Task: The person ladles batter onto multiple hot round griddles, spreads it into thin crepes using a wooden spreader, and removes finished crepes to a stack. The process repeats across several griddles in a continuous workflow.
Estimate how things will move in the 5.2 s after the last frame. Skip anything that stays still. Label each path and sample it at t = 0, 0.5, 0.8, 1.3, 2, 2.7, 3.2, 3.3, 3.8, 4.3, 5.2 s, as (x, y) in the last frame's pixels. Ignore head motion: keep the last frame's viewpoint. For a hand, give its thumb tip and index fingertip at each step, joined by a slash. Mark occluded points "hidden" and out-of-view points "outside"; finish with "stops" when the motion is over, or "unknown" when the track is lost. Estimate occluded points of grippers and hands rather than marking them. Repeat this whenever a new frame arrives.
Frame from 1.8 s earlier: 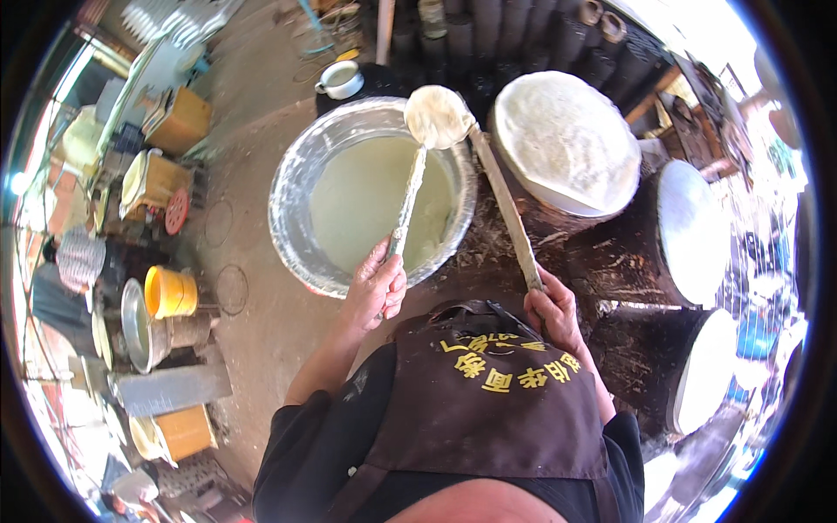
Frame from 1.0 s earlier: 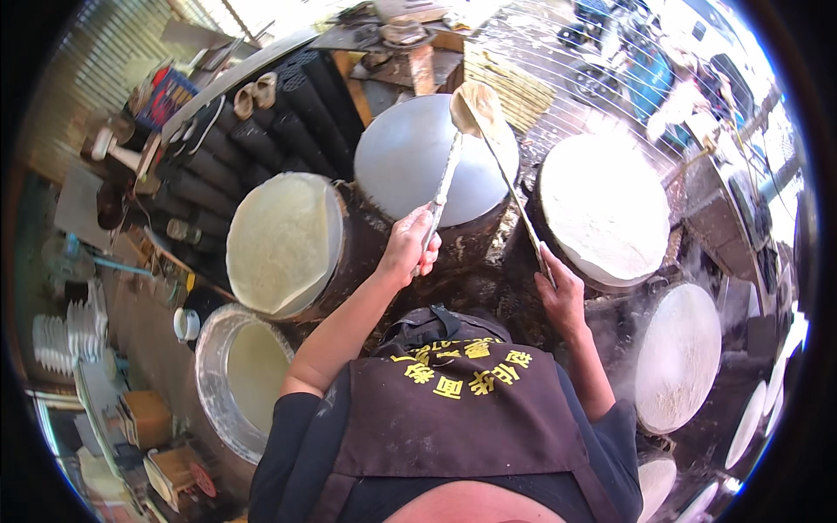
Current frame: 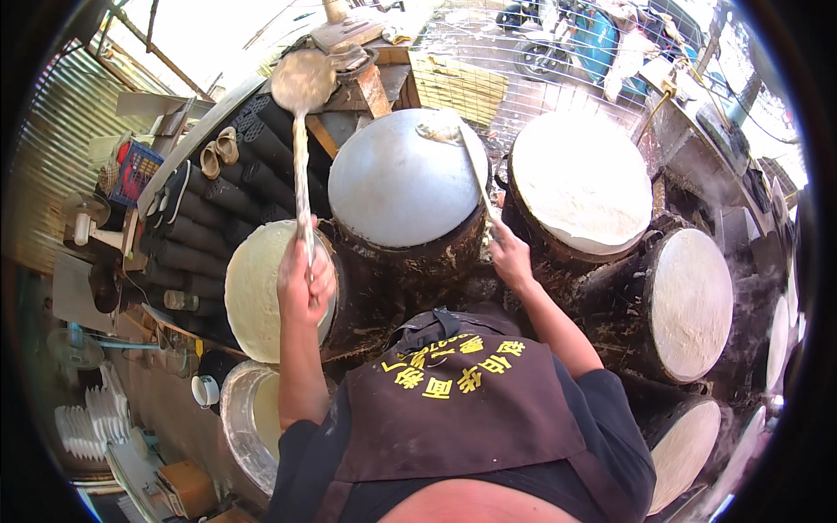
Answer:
long-handled metal ladle: (302, 163) (210, 285) (188, 305) (191, 314) (200, 326) (212, 321) (216, 329) (217, 326) (221, 328) (226, 331) (237, 314)
long flat wooden spreader: (479, 180) (437, 177) (452, 160) (426, 159) (429, 158) (395, 173) (417, 163) (406, 138) (384, 176) (409, 191) (380, 222)
left hand: (297, 245)/(308, 221) (239, 360)/(246, 329) (236, 389)/(240, 356) (236, 393)/(240, 363) (253, 402)/(253, 373) (277, 404)/(274, 369) (283, 420)/(281, 384) (283, 418)/(282, 383) unknown
right hand: (492, 244)/(494, 219) (458, 214)/(452, 192) (472, 200)/(465, 181) (460, 196)/(450, 174) (471, 182)/(459, 165) (459, 183)/(439, 172) (470, 165)/(455, 157) (458, 155)/(444, 146) (460, 163)/(444, 160) (478, 159)/(463, 161) (433, 278)/(425, 253)

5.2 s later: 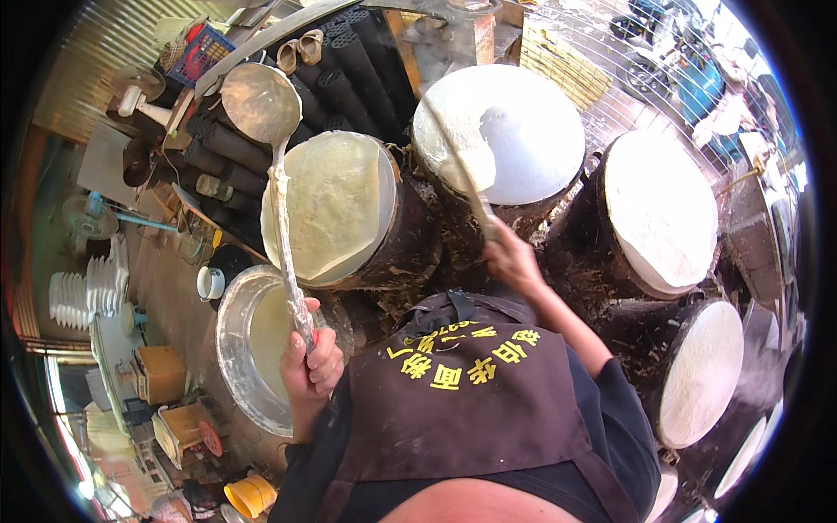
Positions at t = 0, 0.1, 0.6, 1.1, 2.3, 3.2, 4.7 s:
long-handled metal ladle: (281, 216) (270, 216) (302, 218) (343, 213) (412, 180) (434, 183) (453, 156)
long flat wooden spreader: (459, 167) (436, 176) (532, 194) (535, 178) (554, 162) (558, 132) (539, 185)
left hand: (288, 336)/(313, 299) (274, 330)/(298, 293) (274, 310)/(307, 284) (305, 309)/(340, 282) (362, 290)/(395, 266) (384, 286)/(412, 264) (455, 207)/(450, 192)
right hand: (493, 243)/(493, 216) (463, 239)/(464, 215) (546, 268)/(549, 243) (567, 249)/(567, 227) (563, 210)/(566, 182) (561, 196)/(563, 169) (536, 257)/(545, 227)

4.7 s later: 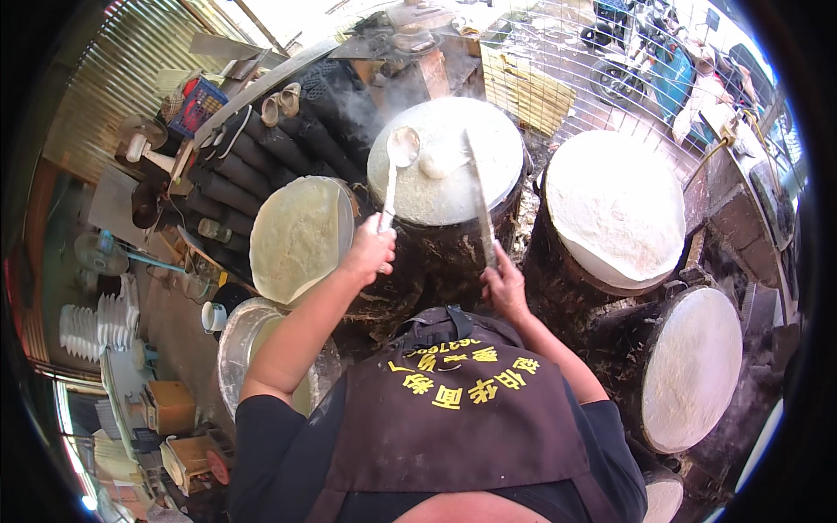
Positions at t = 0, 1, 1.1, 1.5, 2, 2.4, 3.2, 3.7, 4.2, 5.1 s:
long-handled metal ladle: (391, 187) (352, 274) (336, 290) (271, 325) (247, 355) (237, 370) (324, 362) (391, 458) (422, 519) (357, 477)
long flat wooden spreader: (481, 203) (450, 197) (440, 224) (223, 336) (240, 403) (241, 422) (276, 393) (304, 445) (321, 498) (279, 453)
large pale yellow cooked crepe: (296, 239) (296, 239) (296, 239) (296, 239) (296, 239) (283, 235) (441, 434) outside outside outside
left hand: (396, 230)/(393, 218) (329, 324)/(341, 299) (317, 334)/(329, 309) (255, 361)/(273, 347) (239, 394)/(249, 380) (234, 415)/(242, 400) (279, 398)/(292, 379) (299, 441)/(332, 442) (320, 502)/(358, 499) (318, 481)/(339, 469)
right hand: (485, 270)/(492, 241) (504, 253)/(486, 224) (484, 269)/(465, 240) (304, 356)/(274, 340) (326, 290)/(301, 273) (298, 269)/(292, 266) (443, 448)/(440, 436) outside outside (355, 510)/(352, 497)

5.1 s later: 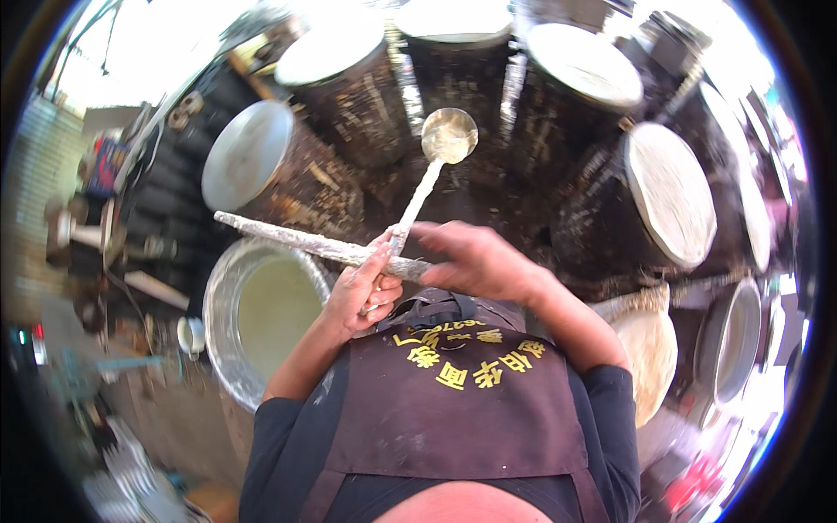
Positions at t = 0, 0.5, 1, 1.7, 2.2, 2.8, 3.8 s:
long-handled metal ladle: (417, 200) (282, 323) (330, 340) (323, 341) (235, 364) (253, 298) (227, 128)
long flat wooden spreader: (323, 247) (361, 223) (370, 245) (360, 293) (316, 302) (305, 238) (295, 114)
left hand: (385, 249)/(396, 233) (311, 359)/(290, 344) (338, 378)/(325, 359) (342, 385)/(340, 369) (288, 402)/(267, 387) (275, 336)/(270, 320) (238, 163)/(225, 153)
right hand: (448, 265)/(431, 224) (436, 269)/(421, 245) (435, 284)/(421, 264) (440, 278)/(416, 271) (390, 274)/(365, 272) (366, 243)/(347, 233) (350, 127)/(334, 117)

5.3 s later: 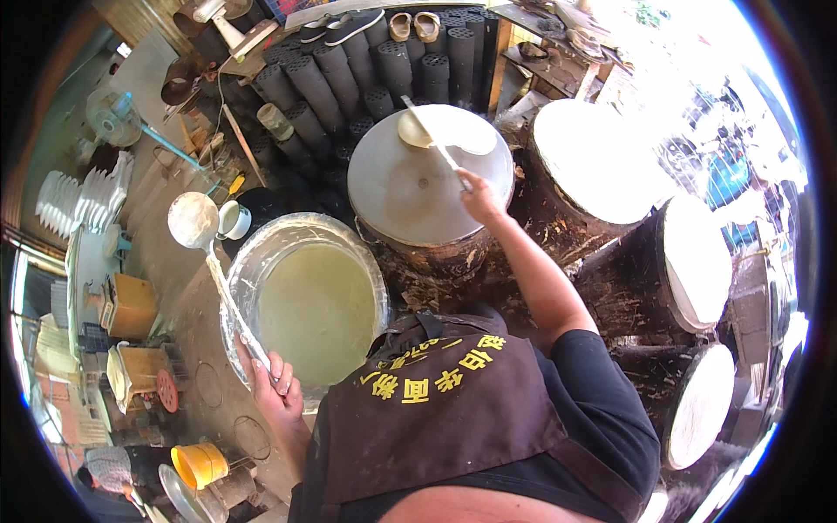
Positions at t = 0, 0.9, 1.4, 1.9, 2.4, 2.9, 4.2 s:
long-handled metal ladle: (225, 294) (250, 293) (244, 294) (243, 293) (241, 290) (249, 292) (238, 279)
long flat wooden spreader: (437, 144) (435, 140) (448, 120) (412, 139) (400, 175) (424, 186) (376, 228)
left hand: (255, 362)/(249, 336) (292, 376)/(295, 360) (292, 379)/(285, 349) (289, 387)/(294, 353) (303, 385)/(302, 354) (311, 384)/(310, 352) (270, 367)/(280, 334)
right hand: (469, 191)/(460, 172) (478, 174)/(462, 157) (475, 159)/(465, 143) (471, 164)/(451, 151) (472, 172)/(454, 167) (490, 161)/(476, 161) (426, 282)/(419, 259)

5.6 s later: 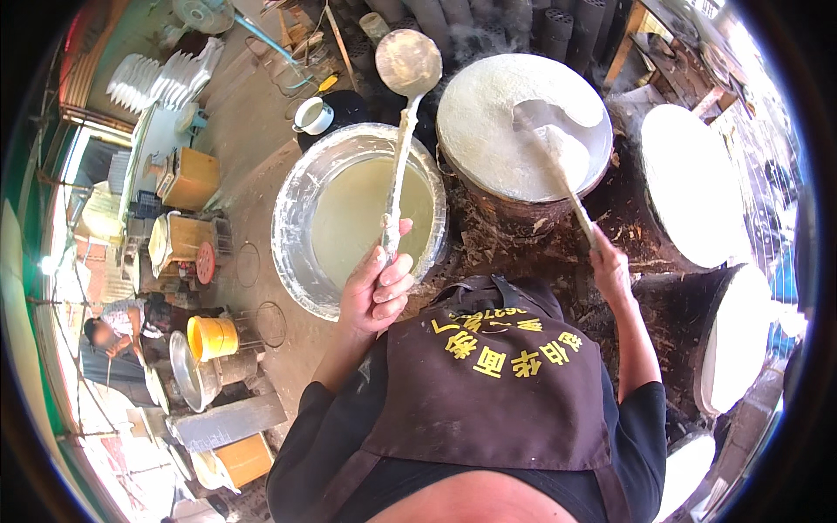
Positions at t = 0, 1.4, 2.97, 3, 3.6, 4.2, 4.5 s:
long-handled metal ladle: (400, 157) (405, 159) (461, 156) (464, 152) (487, 159) (360, 234) (393, 248)
long flat wooden spreader: (564, 186) (604, 124) (580, 164) (585, 156) (550, 173) (532, 182) (482, 195)
left hand: (374, 249)/(406, 224) (371, 268)/(402, 241) (448, 193)/(453, 187) (453, 190)/(456, 183) (455, 188)/(481, 188) (366, 273)/(365, 268) (387, 297)/(381, 275)
right hand: (593, 249)/(594, 220) (597, 189)/(601, 162) (597, 218)/(598, 189) (594, 225)/(596, 196) (558, 245)/(567, 217) (556, 254)/(559, 223) (520, 280)/(519, 244)

